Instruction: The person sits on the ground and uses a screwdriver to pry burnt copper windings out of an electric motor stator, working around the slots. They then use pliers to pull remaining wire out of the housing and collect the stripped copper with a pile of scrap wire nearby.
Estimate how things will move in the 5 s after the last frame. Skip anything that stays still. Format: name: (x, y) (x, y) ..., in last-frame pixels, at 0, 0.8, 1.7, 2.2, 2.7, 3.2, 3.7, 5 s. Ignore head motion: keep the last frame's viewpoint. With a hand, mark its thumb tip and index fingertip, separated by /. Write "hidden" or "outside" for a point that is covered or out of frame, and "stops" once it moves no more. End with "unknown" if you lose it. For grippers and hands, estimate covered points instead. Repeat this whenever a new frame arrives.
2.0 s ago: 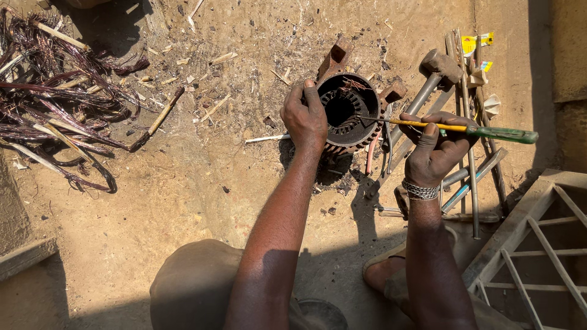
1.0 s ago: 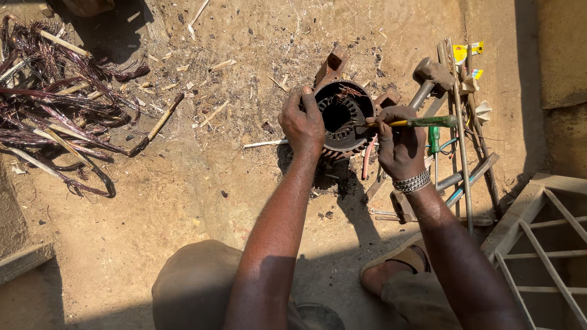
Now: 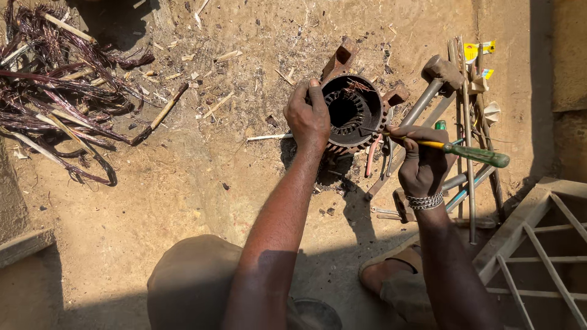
green-handled screwdriver with yellow shaft: (435, 145) (403, 139) (397, 122) (396, 124) (393, 129) (385, 133) (495, 119) (387, 120)
left hand: (313, 82)/(313, 91) (311, 82)/(314, 93) (313, 81)/(314, 91) (322, 82)/(321, 91) (337, 84)/(326, 85) (342, 85)/(331, 84) (343, 81)/(332, 79) (347, 84)/(334, 83)
right hand: (406, 134)/(409, 131) (387, 125)/(385, 125) (371, 119)/(371, 116) (372, 122)/(372, 121) (370, 124)/(372, 121) (367, 128)/(367, 127) (501, 114)/(473, 135) (379, 102)/(367, 125)

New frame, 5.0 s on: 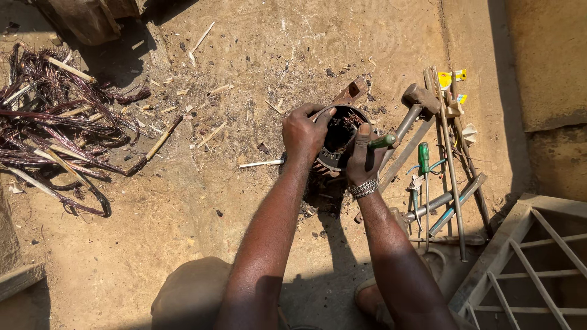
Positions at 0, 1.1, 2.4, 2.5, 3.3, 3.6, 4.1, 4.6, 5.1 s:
green-handled screwdriver with yellow shaft: (371, 145) (453, 210) (373, 121) (374, 120) (389, 116) (460, 165) (420, 149) (410, 144) (382, 140)
left hand: (333, 112)/(321, 111) (336, 111)/(326, 110) (326, 129)/(319, 142) (324, 127)/(319, 140) (291, 98)/(279, 72) (337, 155)/(344, 141) (338, 158)/(339, 151) (337, 157)/(337, 150) (330, 153)/(334, 147)
right hand: (362, 129)/(353, 150) (534, 246)/(470, 233) (367, 116)/(372, 124) (366, 115)/(371, 125) (383, 109)/(383, 110) (569, 191)/(482, 174) (503, 158)/(441, 158) (467, 142)/(417, 144) (386, 127)/(376, 147)

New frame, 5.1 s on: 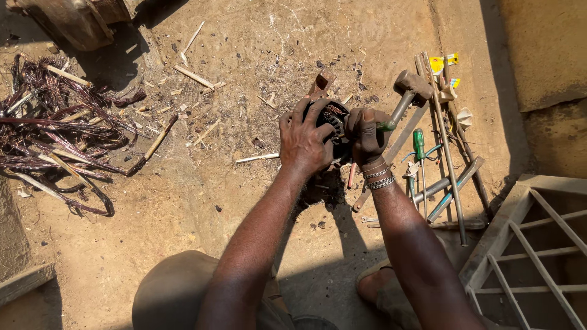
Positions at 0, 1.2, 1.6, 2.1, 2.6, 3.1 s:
green-handled screwdriver with yellow shaft: (371, 127) (383, 173) (373, 183) (363, 191) stops
right hand: (374, 113)/(367, 135) (389, 176)/(384, 181) (373, 190)/(376, 190) (352, 211)/(366, 201) (359, 207)/(367, 202) (357, 210)/(368, 204)

